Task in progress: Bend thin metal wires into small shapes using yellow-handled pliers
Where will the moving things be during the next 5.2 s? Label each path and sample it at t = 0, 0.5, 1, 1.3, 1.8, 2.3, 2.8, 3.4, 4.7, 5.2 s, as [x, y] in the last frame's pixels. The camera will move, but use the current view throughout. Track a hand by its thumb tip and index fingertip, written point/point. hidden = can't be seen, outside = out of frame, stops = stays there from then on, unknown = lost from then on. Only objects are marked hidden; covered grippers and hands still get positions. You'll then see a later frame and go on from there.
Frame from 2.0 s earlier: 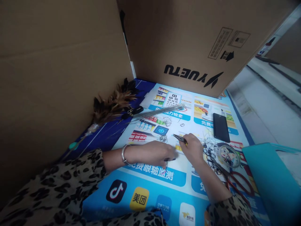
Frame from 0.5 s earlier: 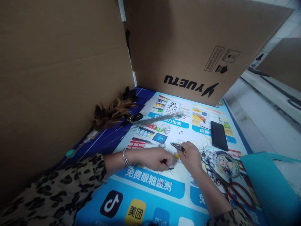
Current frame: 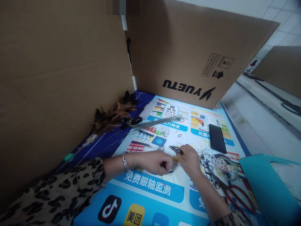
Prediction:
yellow-handled pliers: [178, 150] [178, 151] [177, 150] [177, 150] [180, 158] [182, 155] [180, 159] [179, 154] [177, 156] [176, 155]
thin metal wire piece: [172, 164] [172, 165] [172, 163] [172, 162] [172, 154] [173, 151] [173, 153] [168, 150] stops
left hand: [165, 173]/[168, 173] [168, 174]/[169, 173] [168, 171]/[167, 170] [170, 171]/[167, 169] [171, 158]/[168, 158] [172, 156]/[172, 152] [172, 152]/[170, 153] [170, 143]/[167, 149] [170, 146]/[167, 152] [168, 147]/[167, 151]
right hand: [180, 153]/[180, 153] [179, 153]/[180, 154] [179, 153]/[180, 154] [178, 153]/[180, 153] [174, 160]/[175, 160] [176, 155]/[177, 157] [173, 158]/[174, 161] [182, 151]/[183, 150] [180, 152]/[184, 156] [180, 154]/[181, 156]

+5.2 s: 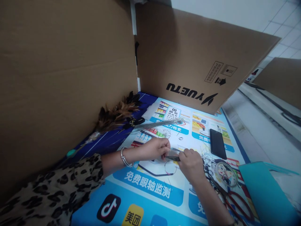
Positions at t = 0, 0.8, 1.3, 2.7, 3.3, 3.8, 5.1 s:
yellow-handled pliers: [176, 158] [179, 157] [176, 159] [174, 158] [176, 158] [181, 153] [184, 155]
thin metal wire piece: [168, 154] [168, 153] [167, 155] [168, 154] [165, 149] [168, 147] [175, 152]
left hand: [170, 149]/[169, 153] [169, 146]/[167, 150] [171, 147]/[167, 153] [166, 152]/[167, 150] [166, 142]/[165, 141] [167, 148]/[167, 147] [173, 155]/[175, 155]

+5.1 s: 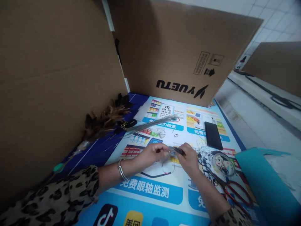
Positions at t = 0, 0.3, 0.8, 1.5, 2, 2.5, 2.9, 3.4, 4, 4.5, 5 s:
yellow-handled pliers: [180, 151] [177, 155] [177, 154] [177, 155] [178, 152] [176, 154] [174, 154] stops
thin metal wire piece: [171, 150] [168, 152] [169, 152] [169, 151] [166, 148] [165, 151] [164, 151] [164, 151] [164, 152] [167, 155] [162, 151]
left hand: [168, 153]/[170, 153] [167, 154]/[167, 153] [170, 155]/[169, 155] [167, 150]/[166, 151] [164, 144]/[163, 147] [164, 147]/[163, 150] [163, 148]/[163, 152] [163, 148]/[162, 151] [163, 146]/[163, 152] [161, 156]/[166, 156] [163, 143]/[162, 146]
right hand: [177, 152]/[178, 153] [170, 155]/[171, 157] [171, 154]/[174, 160] [174, 155]/[172, 155] [179, 149]/[180, 148] [177, 151]/[179, 148] [177, 151]/[179, 151] [176, 152]/[180, 151] [176, 153]/[179, 156] [177, 158]/[178, 158] [174, 152]/[178, 156]

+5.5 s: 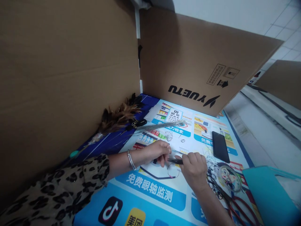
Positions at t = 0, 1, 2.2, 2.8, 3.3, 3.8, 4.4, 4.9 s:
yellow-handled pliers: [178, 161] [176, 162] [177, 161] [181, 158] [181, 157] [178, 158] [178, 157] [183, 156]
thin metal wire piece: [169, 156] [169, 156] [170, 154] [168, 154] [170, 153] [166, 149] [170, 157] [166, 151]
left hand: [173, 150]/[170, 155] [173, 150]/[170, 154] [169, 151]/[170, 150] [168, 151]/[168, 154] [169, 151]/[169, 152] [167, 149]/[168, 148] [170, 157]/[171, 155] [164, 150]/[166, 149]

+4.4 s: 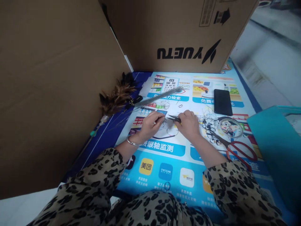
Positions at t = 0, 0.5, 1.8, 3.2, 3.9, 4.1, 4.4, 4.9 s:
yellow-handled pliers: [177, 119] [181, 118] [178, 124] [182, 119] [185, 115] [188, 113] [188, 111] [180, 120]
thin metal wire piece: [165, 119] [161, 116] [162, 119] [170, 129] [176, 116] [178, 112] [170, 103] [167, 102]
left hand: [164, 119]/[165, 117] [159, 115]/[162, 114] [159, 115]/[161, 117] [168, 131]/[169, 132] [174, 117]/[174, 119] [176, 109]/[176, 112] [167, 101]/[168, 105] [165, 101]/[166, 104]
right hand: [176, 121]/[180, 118] [179, 119]/[182, 119] [175, 127]/[179, 126] [178, 119]/[180, 122] [179, 116]/[180, 119] [181, 113]/[182, 116] [183, 112]/[185, 115] [177, 122]/[179, 116]

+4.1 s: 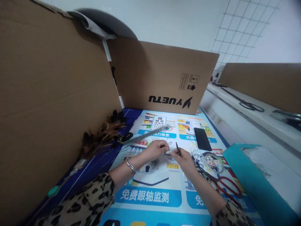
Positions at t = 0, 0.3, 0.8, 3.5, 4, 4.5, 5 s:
yellow-handled pliers: [179, 151] [178, 149] [171, 158] stops
thin metal wire piece: [170, 151] [162, 142] stops
left hand: [169, 149]/[168, 151] [160, 141]/[160, 144] stops
right hand: [174, 152]/[173, 155] [174, 151]/[176, 153] [168, 161]/[169, 154] unknown

